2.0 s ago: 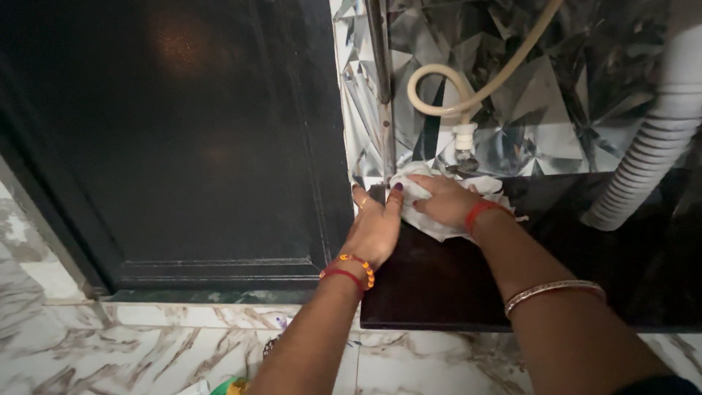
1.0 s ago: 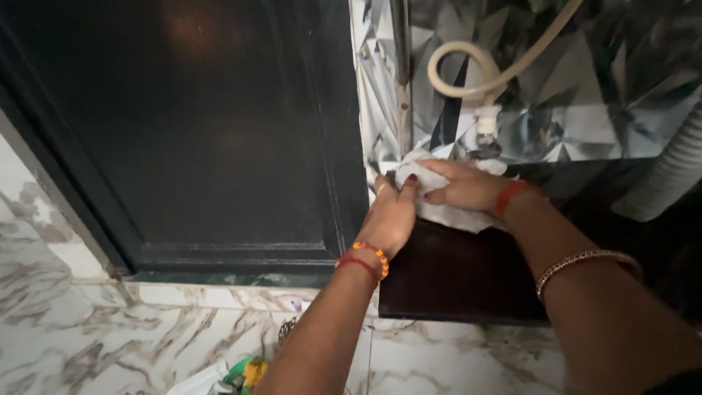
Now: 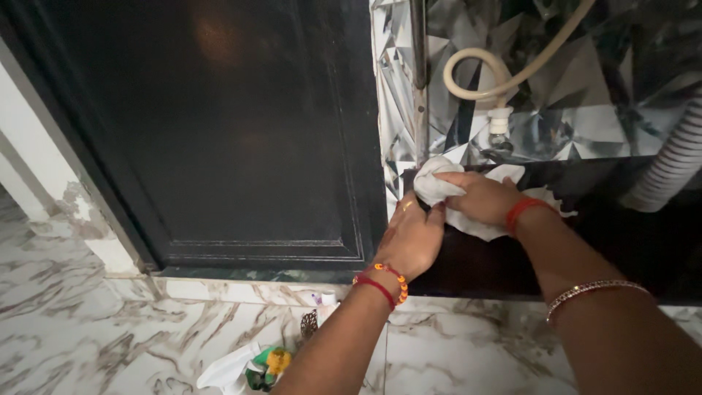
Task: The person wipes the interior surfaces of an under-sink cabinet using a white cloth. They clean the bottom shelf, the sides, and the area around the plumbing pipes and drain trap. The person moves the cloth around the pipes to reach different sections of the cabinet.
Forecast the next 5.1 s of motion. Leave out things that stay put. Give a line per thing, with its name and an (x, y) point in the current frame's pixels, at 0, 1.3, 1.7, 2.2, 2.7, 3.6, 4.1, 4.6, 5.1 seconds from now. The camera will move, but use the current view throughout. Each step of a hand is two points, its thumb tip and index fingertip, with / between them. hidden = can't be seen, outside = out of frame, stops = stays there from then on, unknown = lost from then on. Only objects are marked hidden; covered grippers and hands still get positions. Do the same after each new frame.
white cloth: (469, 197) (467, 214) (466, 212) (474, 221) (484, 217) (489, 238) (487, 237) (480, 251) (465, 270)
left hand: (438, 202)/(417, 198) (429, 225)/(408, 214) (430, 217)/(406, 210) (422, 214)/(402, 216) (418, 201)/(398, 206) (415, 203)/(401, 209) (410, 202)/(392, 206) (409, 210)/(400, 213) (393, 245)/(397, 238)
right hand: (448, 205)/(439, 178) (446, 221)/(437, 192) (441, 220)/(430, 191) (440, 231)/(434, 196) (446, 224)/(444, 193) (445, 239)/(444, 209) (441, 238)/(439, 206) (436, 249)/(430, 215) (428, 268)/(420, 231)

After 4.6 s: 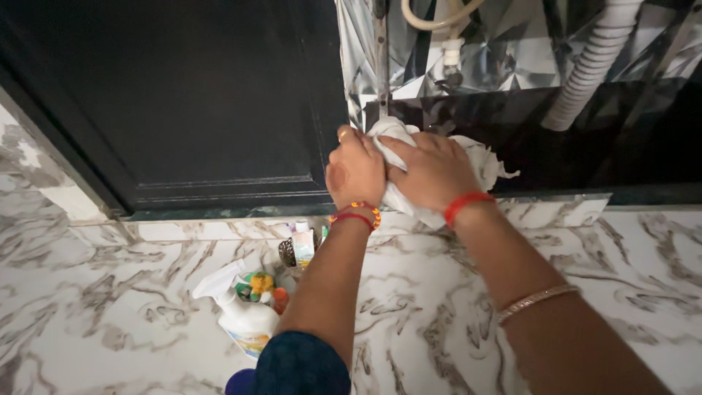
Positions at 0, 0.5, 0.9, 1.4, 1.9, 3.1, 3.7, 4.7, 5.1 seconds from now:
white cloth: (426, 168) (411, 183) (414, 190) (421, 183) (419, 189) (417, 190) (406, 184) (425, 186) (405, 194)
left hand: (364, 135)/(357, 139) (353, 170)/(358, 164) (352, 180)/(359, 172) (371, 190)/(364, 168) (370, 194)/(364, 192) (350, 191)/(352, 174) (355, 192)/(356, 177) (354, 196)/(346, 179) (354, 201)/(343, 179)
right hand: (388, 169)/(384, 139) (379, 183)/(373, 153) (387, 195)/(377, 161) (388, 193)/(382, 153) (391, 192)/(388, 154) (398, 196)/(392, 158) (387, 196)/(385, 160) (409, 187)/(403, 156) (392, 187)/(375, 161)

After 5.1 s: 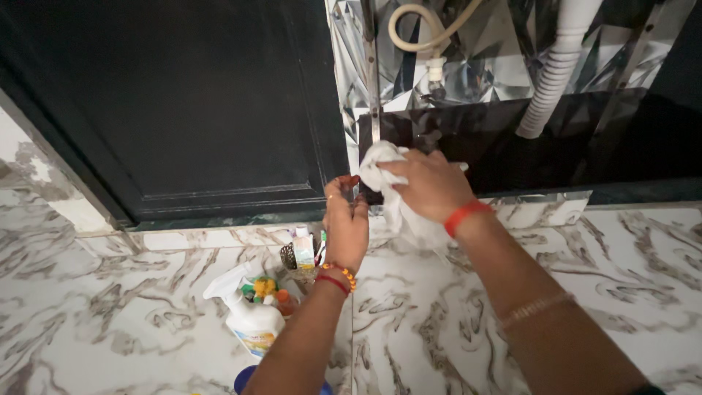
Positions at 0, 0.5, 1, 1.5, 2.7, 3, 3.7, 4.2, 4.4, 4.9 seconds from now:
white cloth: (406, 192) (410, 195) (412, 193) (409, 184) (412, 139) (420, 127) (432, 141) (445, 140) (448, 141) (444, 156)
left hand: (360, 200)/(349, 180) (366, 189)/(366, 154) (377, 168)/(374, 160) (372, 156)/(373, 146) (398, 146)/(381, 135) (404, 143)/(397, 128) (410, 144)/(399, 132) (411, 143)/(399, 131) (413, 150)/(406, 135) (417, 165)/(406, 158)
right hand: (394, 186)/(378, 163) (395, 185)/(378, 166) (393, 176)/(382, 161) (396, 168)/(388, 151) (407, 135)/(393, 115) (410, 127)/(399, 104) (438, 129)/(420, 119) (430, 144)/(436, 120) (443, 142)/(441, 121) (445, 160)/(433, 136)

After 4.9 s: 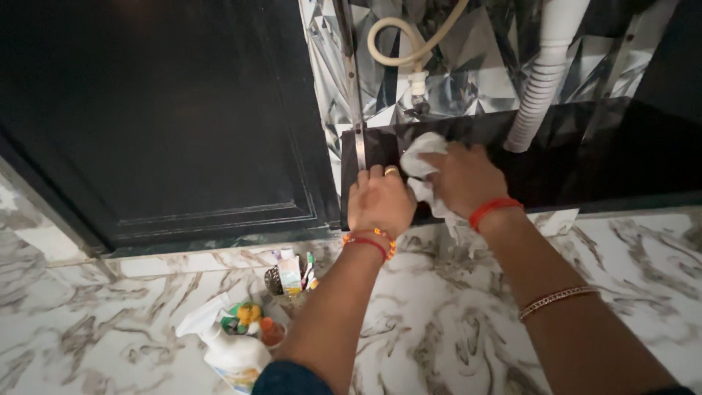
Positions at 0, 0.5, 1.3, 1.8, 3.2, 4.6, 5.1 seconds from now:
white cloth: (433, 178) (427, 194) (440, 196) (437, 202) (471, 199) (561, 195) (574, 194)
left hand: (405, 187)/(393, 180) (394, 183)/(388, 174) (392, 187)/(389, 161) (390, 189)/(392, 163) (404, 199)/(411, 183) (537, 221)/(502, 198) (510, 214)/(497, 203)
right hand: (434, 181)/(420, 157) (428, 201)/(411, 177) (442, 197)/(434, 172) (436, 206)/(428, 183) (463, 216)/(456, 189) (569, 219)/(551, 190) (574, 217)/(558, 191)

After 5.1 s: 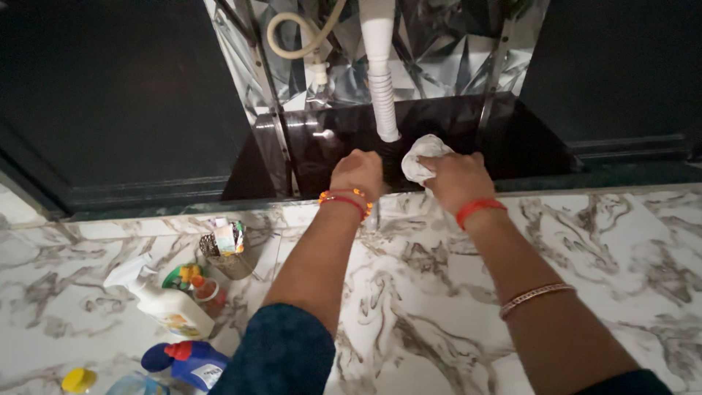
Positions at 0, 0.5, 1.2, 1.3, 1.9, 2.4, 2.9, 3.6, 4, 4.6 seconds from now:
white cloth: (428, 165) (427, 162) (397, 167) (419, 162) (426, 158) (411, 150) (413, 152) (402, 111) (410, 92) (386, 81)
left hand: (380, 181)/(373, 172) (372, 179)/(374, 175) (378, 186)/(381, 173) (378, 188)/(376, 173) (379, 189)/(361, 160) (379, 187)/(353, 146) (379, 178)/(352, 140) (385, 57)/(378, 30) (378, 57)/(380, 33) (371, 61)/(375, 38)
right hand: (426, 184)/(418, 163) (424, 180)/(418, 159) (398, 181)/(390, 159) (419, 178)/(411, 155) (428, 171)/(419, 148) (411, 166)/(404, 144) (412, 158)/(411, 139) (411, 91)/(435, 62) (406, 87)/(417, 50) (393, 75)/(395, 19)

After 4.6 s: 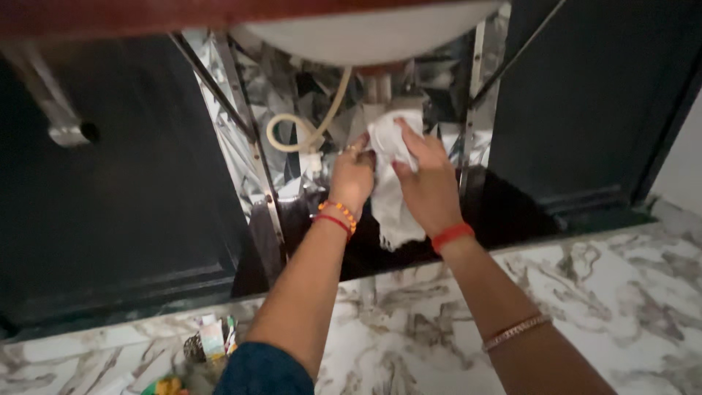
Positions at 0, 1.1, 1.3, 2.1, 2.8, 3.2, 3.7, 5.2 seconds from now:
white cloth: (395, 173) (398, 114) (399, 113) (406, 118) (409, 118) (388, 104) (393, 108) (409, 135)
left hand: (370, 155)/(370, 137) (371, 129)/(374, 132) (372, 137)/(375, 131) (376, 136)/(380, 130) (377, 142)/(374, 125) (378, 149)/(374, 125) (379, 154)/(369, 125) (394, 161)/(365, 133)
right hand: (399, 168)/(399, 124) (394, 139)/(401, 112) (390, 138)/(403, 106) (396, 141)/(410, 111) (399, 136)/(407, 109) (389, 136)/(395, 106) (385, 125)/(388, 105) (396, 128)/(399, 113)

